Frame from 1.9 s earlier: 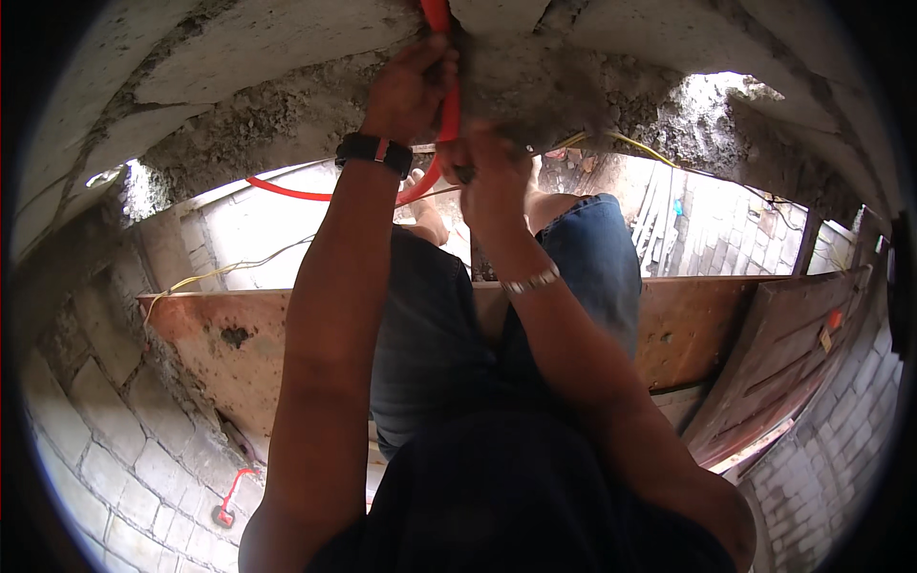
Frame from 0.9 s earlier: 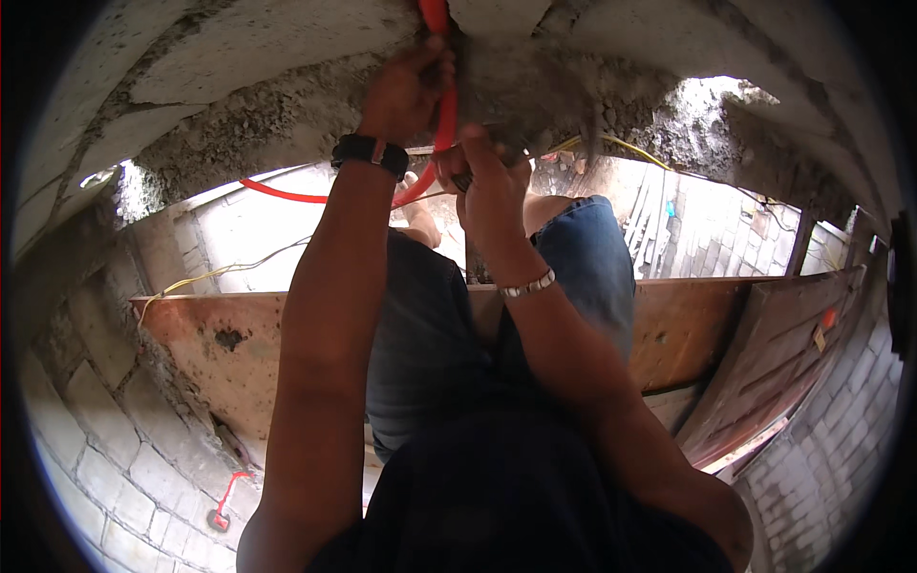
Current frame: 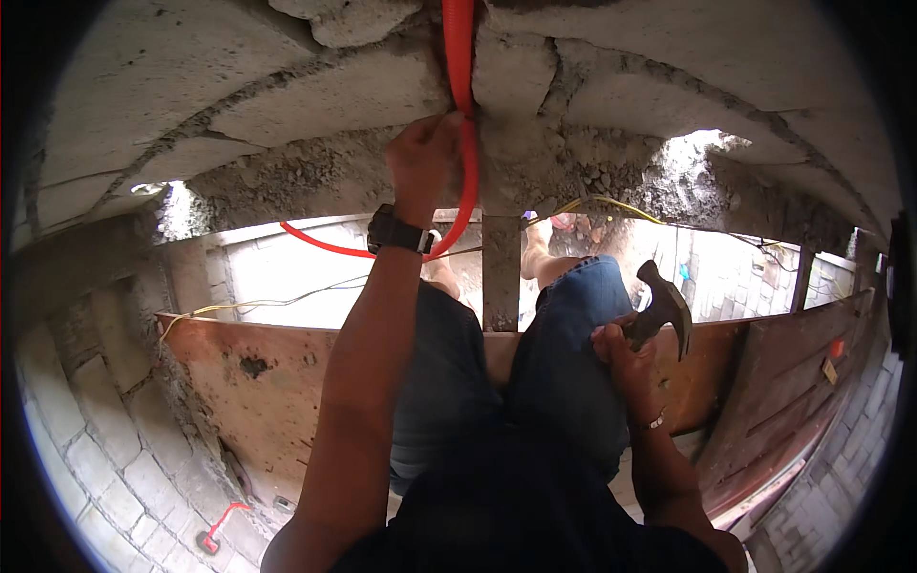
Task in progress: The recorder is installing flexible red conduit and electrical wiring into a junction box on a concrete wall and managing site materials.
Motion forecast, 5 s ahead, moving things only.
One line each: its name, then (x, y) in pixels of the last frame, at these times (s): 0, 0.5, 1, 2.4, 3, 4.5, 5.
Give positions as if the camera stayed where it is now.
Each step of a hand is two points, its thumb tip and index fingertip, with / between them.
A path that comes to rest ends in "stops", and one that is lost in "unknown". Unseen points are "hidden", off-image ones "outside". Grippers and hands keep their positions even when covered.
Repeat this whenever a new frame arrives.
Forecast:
claw hammer: (656, 312) (651, 285) (640, 265) (573, 330) (558, 334) (577, 325) (572, 325)
left hand: (458, 117)/(457, 128) (456, 78)/(458, 105) (447, 289)/(426, 262) (190, 398)/(175, 380) (241, 354)/(228, 326) (250, 329)/(243, 305) (357, 330)/(343, 325)
right hand: (615, 319)/(614, 335) (611, 299)/(610, 316) (604, 283)/(605, 302) (573, 358)/(596, 349) (563, 360)/(584, 354) (566, 351)/(587, 342) (568, 351)/(587, 342)

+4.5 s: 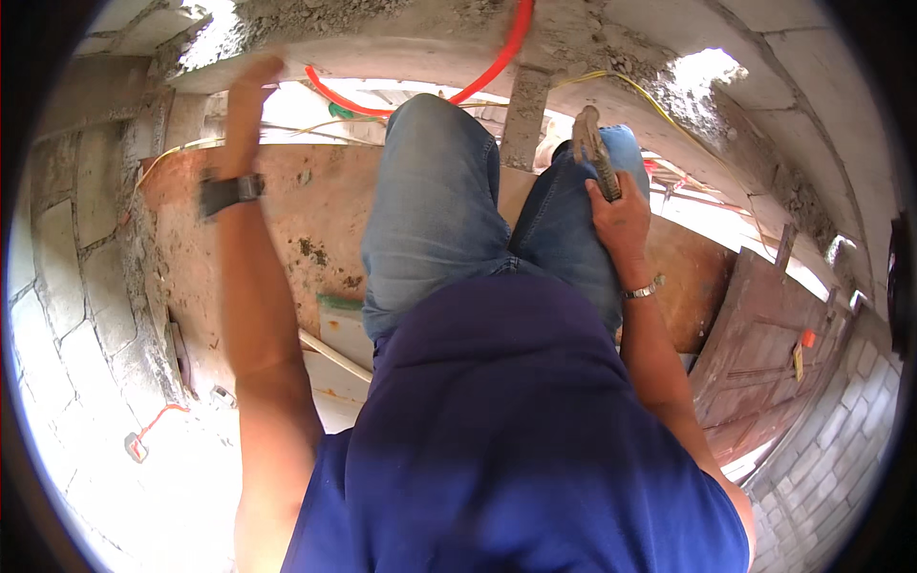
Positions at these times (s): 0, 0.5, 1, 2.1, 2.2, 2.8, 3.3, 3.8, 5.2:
claw hammer: (598, 158) (591, 160) (588, 166) (576, 162) (575, 163) (574, 164) (573, 161) (571, 158) (588, 147)
left hand: (275, 95)/(276, 76) (367, 152)/(352, 149) (370, 152)/(354, 147) (371, 149)/(354, 145) (371, 149)/(354, 145) (372, 150)/(352, 146) (377, 153)/(359, 148) (447, 215)/(413, 162) (426, 248)/(397, 194)

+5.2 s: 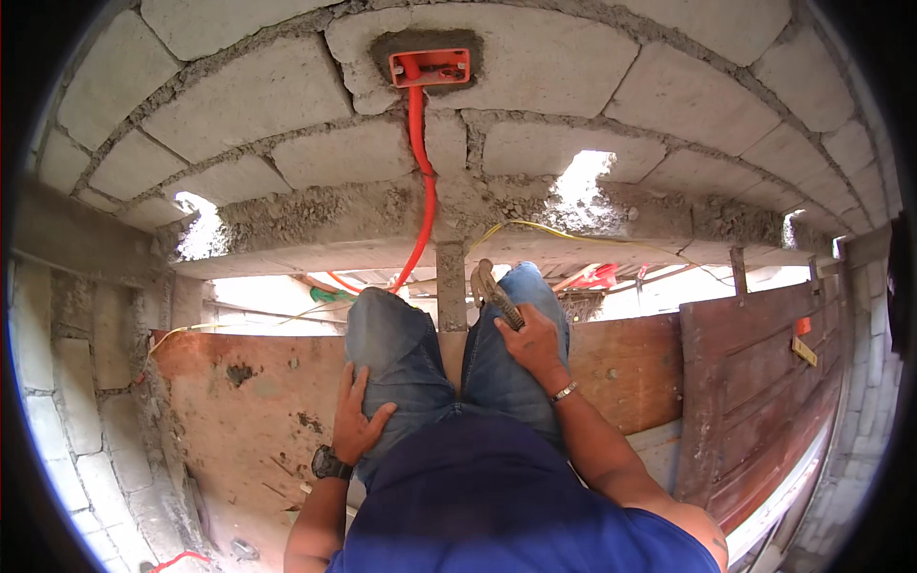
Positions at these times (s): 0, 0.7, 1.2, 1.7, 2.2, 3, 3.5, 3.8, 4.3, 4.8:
claw hammer: (497, 295) (496, 303) (520, 283) (511, 284) (496, 306) (489, 304) (494, 300) (497, 299) (454, 285) (305, 366)
left hand: (391, 406)/(362, 369) (379, 404)/(359, 374) (271, 430)/(260, 422) (299, 489)/(296, 495) (271, 491)/(260, 493) (278, 429)/(267, 427) (378, 376)/(358, 357) (347, 385)/(332, 371) (263, 455)/(253, 460) (262, 470)/(255, 484)
right hand: (499, 321)/(516, 316) (499, 327)/(515, 319) (519, 307)/(534, 293) (512, 306)/(530, 291) (482, 330)/(499, 319) (496, 327)/(512, 319) (500, 324)/(515, 315) (498, 319)/(515, 313) (458, 312)/(471, 301) (312, 374)/(311, 354)

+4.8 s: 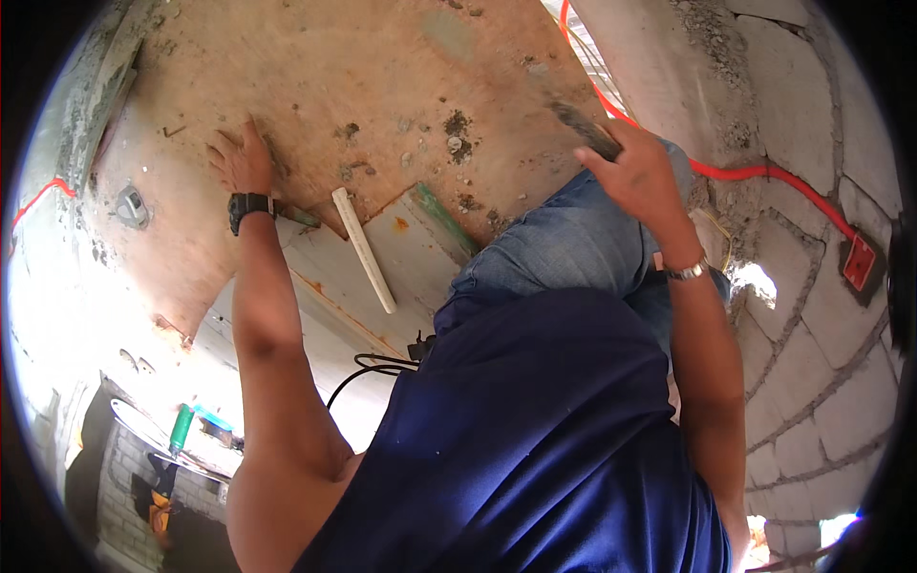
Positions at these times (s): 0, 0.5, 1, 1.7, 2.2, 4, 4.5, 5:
claw hammer: (580, 125) (503, 131) (544, 123) (676, 385) (670, 446) (733, 241) (718, 244) (723, 237)
left hand: (259, 116)/(224, 127) (243, 117)/(210, 133) (250, 98)/(206, 127) (496, 37)/outside (672, 444)/(667, 426) (719, 257)/(705, 233) (703, 257)/(692, 235) (705, 245)/(691, 234)
right hand: (590, 152)/(603, 128) (519, 163)/(540, 144) (543, 178)/(567, 173) (662, 418)/(658, 394) (636, 452)/(647, 446) (542, 448)/(538, 446) stops

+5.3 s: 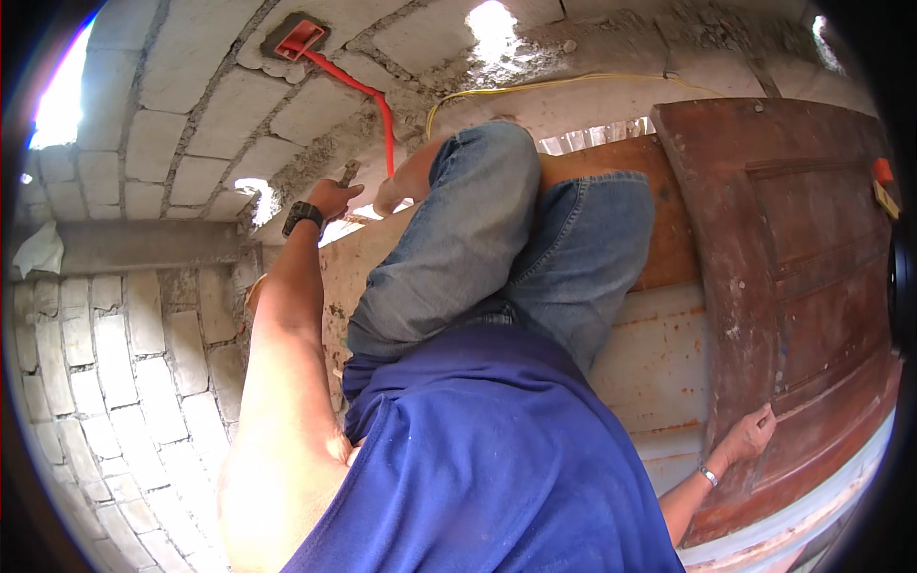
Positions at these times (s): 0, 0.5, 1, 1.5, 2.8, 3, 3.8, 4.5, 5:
claw hammer: (345, 179) (340, 151) (353, 42) outside (710, 182) (716, 188) (700, 128) hidden hidden
left hand: (362, 188)/(342, 207) (363, 151)/(343, 162) (361, 56)/(343, 55) (471, 5)/outside (709, 199)/(697, 173) (709, 203)/(697, 179) (685, 132)/(684, 126) (543, 58)/(535, 49) (542, 60)/(532, 54)
right hand: (768, 402)/(767, 406) (765, 404)/(763, 408) (791, 395)/(794, 409) (772, 390)/(780, 409) (765, 391)/(775, 411) (764, 402)/(774, 418) (771, 285)/(779, 305) (785, 289)/(791, 316) (787, 294)/(789, 321)

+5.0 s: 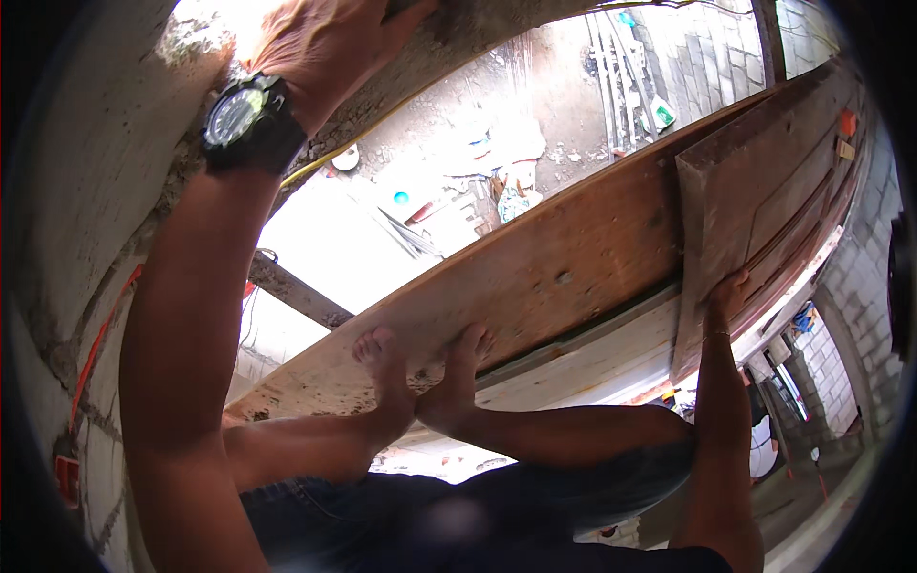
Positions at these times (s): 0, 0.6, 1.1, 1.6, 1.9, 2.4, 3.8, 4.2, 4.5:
claw hammer: hidden outside outside outside outside (494, 247) outside outside outside
left hand: (431, 9)/outside (396, 17)/outside (380, 21)/outside (383, 9)/outside outside (501, 284)/(440, 255) outside outside outside
right hand: (747, 268)/(742, 271) (742, 272)/(741, 277) (741, 280)/(737, 283) (737, 266)/(735, 270) (758, 291)/(751, 284) (509, 480)/(495, 482) (544, 558)/(533, 555) outside outside

